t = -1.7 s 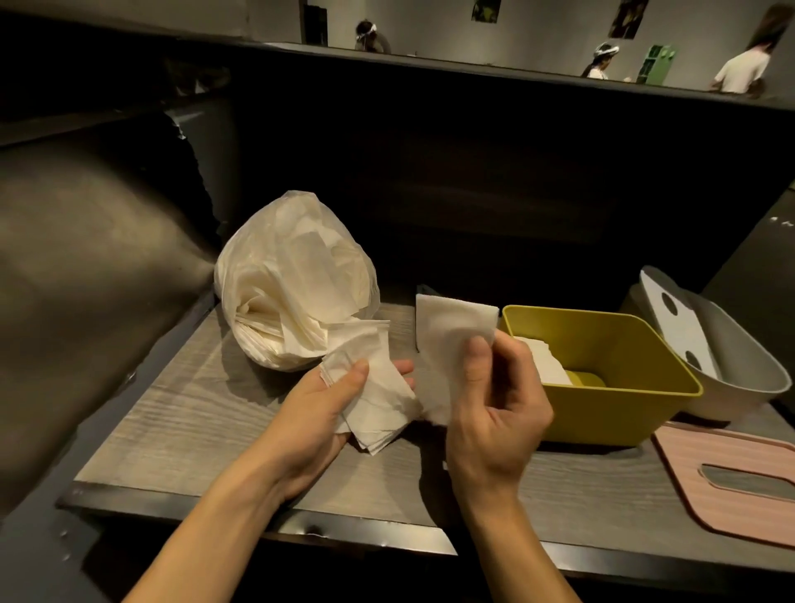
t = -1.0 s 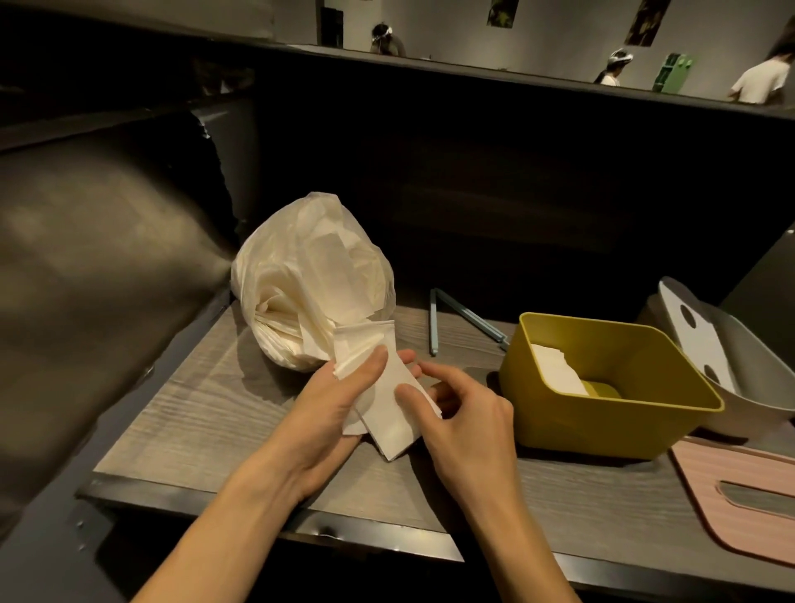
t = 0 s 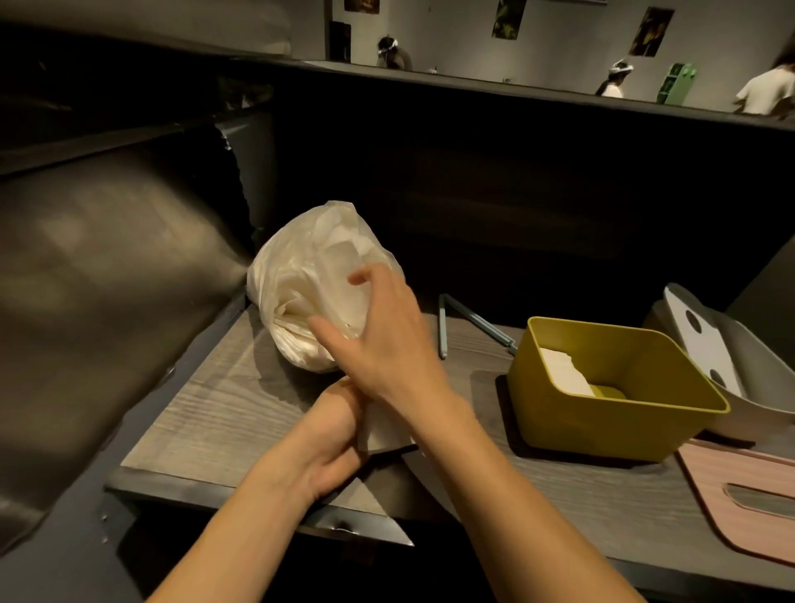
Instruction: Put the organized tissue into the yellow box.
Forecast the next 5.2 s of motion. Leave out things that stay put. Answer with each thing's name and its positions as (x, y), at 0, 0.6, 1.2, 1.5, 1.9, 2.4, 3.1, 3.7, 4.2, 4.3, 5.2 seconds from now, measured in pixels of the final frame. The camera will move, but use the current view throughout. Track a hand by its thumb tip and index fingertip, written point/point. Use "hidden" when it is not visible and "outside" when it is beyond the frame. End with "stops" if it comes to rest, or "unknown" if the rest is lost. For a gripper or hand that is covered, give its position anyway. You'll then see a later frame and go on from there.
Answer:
stack of white folded tissues: (384, 425) (382, 423) (381, 413) (385, 395) (389, 385) (401, 390) (390, 380) (400, 388) (392, 386) (393, 386) (408, 402)
left hand: (394, 371)/(422, 368) (395, 377)/(425, 374) (397, 376)/(416, 372) (392, 370)/(412, 366) (349, 328)/(415, 344) (413, 395)/(414, 362) (398, 419)/(426, 392) (409, 387)/(414, 360) (397, 375)/(409, 356) (397, 370)/(411, 354) (418, 398)/(418, 358)
right hand: (312, 320)/(348, 281) (332, 280)/(345, 310) (366, 283)/(362, 261) (401, 269)/(400, 260) (431, 348)/(431, 332) (422, 357)/(437, 321) (378, 382)/(378, 358) (511, 326)/(524, 324) (457, 342)/(474, 320) (446, 349)/(468, 323) (449, 349)/(435, 345)

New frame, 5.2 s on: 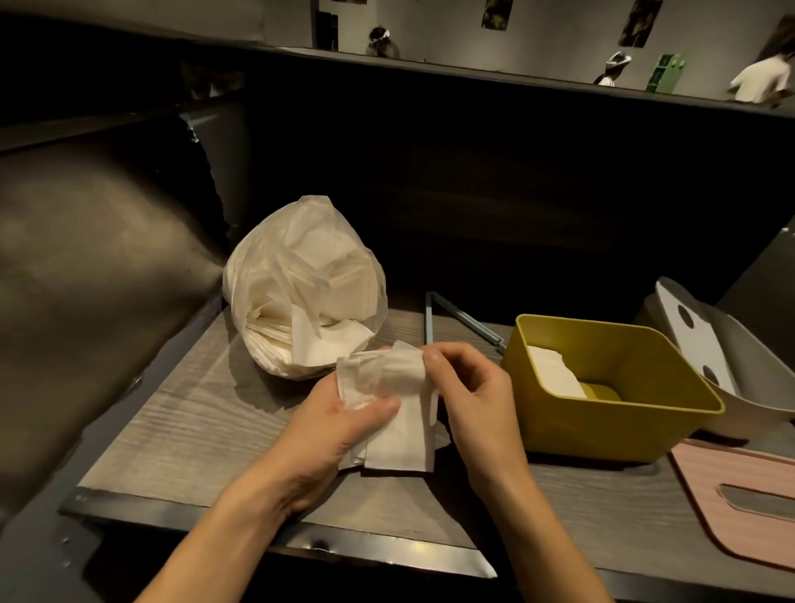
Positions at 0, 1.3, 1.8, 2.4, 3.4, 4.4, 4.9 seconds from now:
stack of white folded tissues: (391, 408) (393, 399) (379, 394) (381, 396) (413, 401) (449, 374) (573, 348)
left hand: (401, 404)/(402, 361) (412, 434)/(403, 367) (385, 366)/(402, 356) (396, 363)/(407, 350) (377, 425)/(367, 330) (425, 350)/(428, 312) (568, 304)/(562, 282)
right hand: (433, 352)/(418, 347) (489, 310)/(479, 296) (428, 326)/(424, 314) (410, 359)/(409, 344) (432, 428)/(458, 335) (476, 373)/(488, 335) (608, 349)/(599, 336)

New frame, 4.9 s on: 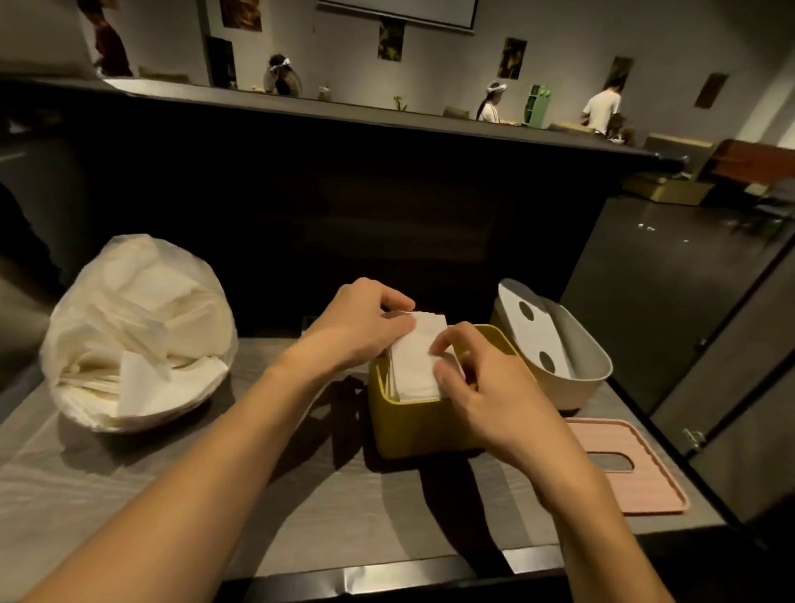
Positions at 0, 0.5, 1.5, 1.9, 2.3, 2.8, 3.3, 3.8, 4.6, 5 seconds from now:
stack of white folded tissues: (419, 356) (411, 369) (400, 377) stops
stack of white folded tissues: hidden hidden hidden hidden hidden (179, 350) (179, 307) (235, 416) (203, 410) (229, 438)
left hand: (414, 315)/(411, 295) (408, 332)/(405, 308) (384, 343)/(400, 331) (246, 395)/(254, 344) unknown
right hand: (437, 353)/(430, 343) (435, 374)/(413, 373) (413, 343)/(381, 346) (232, 364)/(225, 355) (139, 428)/(155, 371) (145, 348)/(153, 345) (170, 311)/(162, 289) (250, 397)/(263, 351) (299, 377)/(284, 371) (249, 390)/(246, 365)

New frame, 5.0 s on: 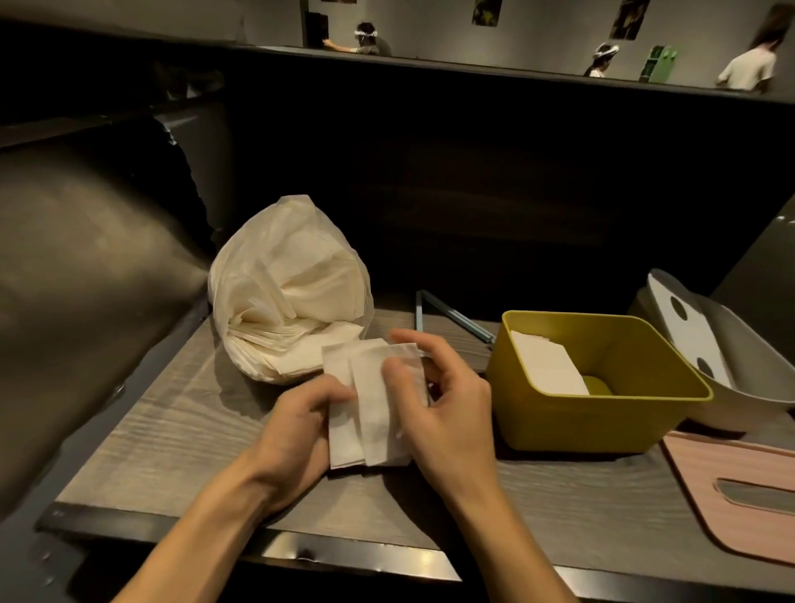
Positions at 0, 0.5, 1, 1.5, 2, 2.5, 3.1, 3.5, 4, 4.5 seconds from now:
stack of white folded tissues: (370, 404) (371, 402) (348, 397) (365, 410) (352, 441) (346, 439) (347, 404) (363, 407) (356, 402) (345, 395)
left hand: (366, 385)/(392, 362) (362, 363)/(390, 359) (343, 359)/(377, 362) (374, 376)/(404, 367) (347, 393)/(376, 379) (361, 377)/(397, 379) (358, 375)/(381, 366) (366, 373)/(385, 359) (354, 363)/(374, 347) (344, 359)/(361, 344)
right hand: (393, 359)/(391, 334) (414, 352)/(412, 327) (463, 343)/(448, 347) (392, 362)/(404, 333) (253, 317)/(270, 273) (269, 275)/(267, 268) (403, 342)/(393, 333) (391, 366)/(395, 352) (405, 355)/(399, 340) (453, 344)/(455, 331)

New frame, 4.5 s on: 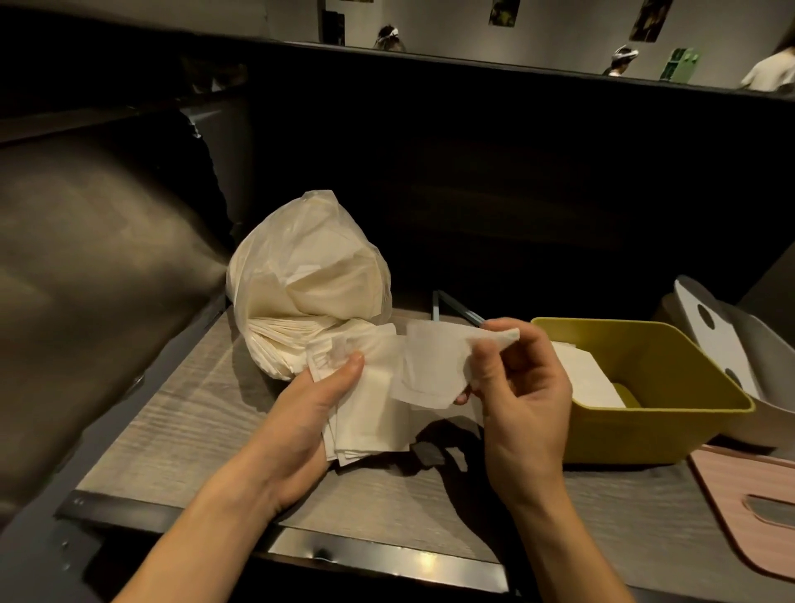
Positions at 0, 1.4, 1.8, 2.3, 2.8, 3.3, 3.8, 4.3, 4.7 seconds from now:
stack of white folded tissues: (364, 394) (375, 389) (374, 398) (385, 395) (412, 393) (414, 392) (412, 384) stops
left hand: (365, 358)/(381, 343) (357, 349)/(388, 342) (385, 368)/(397, 348) (384, 359)/(405, 359) (400, 429)/(388, 341) (391, 407)/(371, 329) (377, 394)/(376, 324) (379, 392)/(361, 316) (393, 401)/(365, 320)
right hand: (478, 346)/(480, 334) (417, 360)/(422, 355) (412, 368)/(408, 369) (401, 410)/(400, 381) (430, 421)/(441, 332) (441, 409)/(460, 321) (445, 391)/(449, 329) (446, 392)/(469, 322) (432, 392)/(458, 325)

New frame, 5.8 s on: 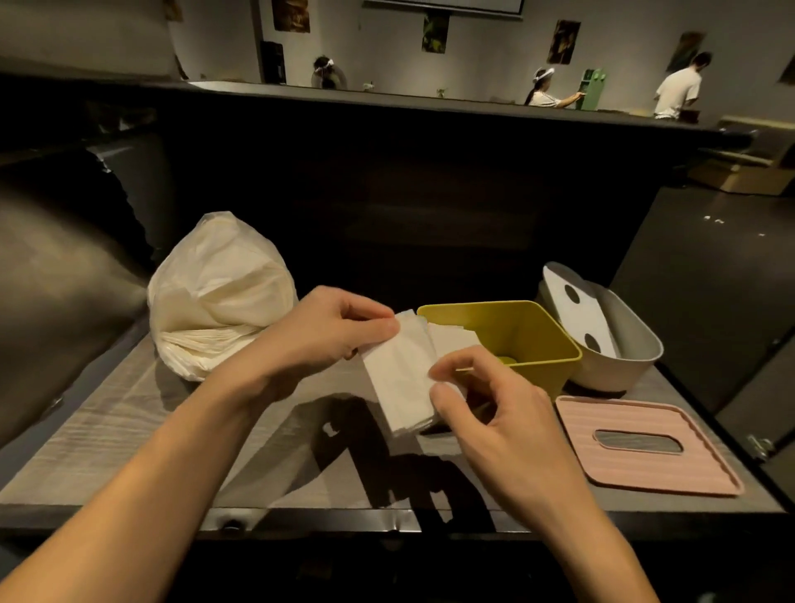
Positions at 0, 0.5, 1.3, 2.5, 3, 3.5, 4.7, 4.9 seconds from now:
stack of white folded tissues: (406, 372) (467, 323) (456, 345) stops
stack of white folded tissues: hidden hidden hidden hidden hidden (205, 306) (306, 380) (301, 382)
left hand: (397, 321)/(401, 312) (467, 281)/(457, 267) (458, 306)/(453, 301) (335, 368)/(338, 373) unknown
right hand: (432, 381)/(430, 376) (492, 325)/(489, 323) (487, 331)/(458, 345) (312, 318)/(302, 303) (236, 339)/(215, 317) (224, 302)/(222, 299) (324, 351)/(334, 324) (331, 346)/(332, 325)

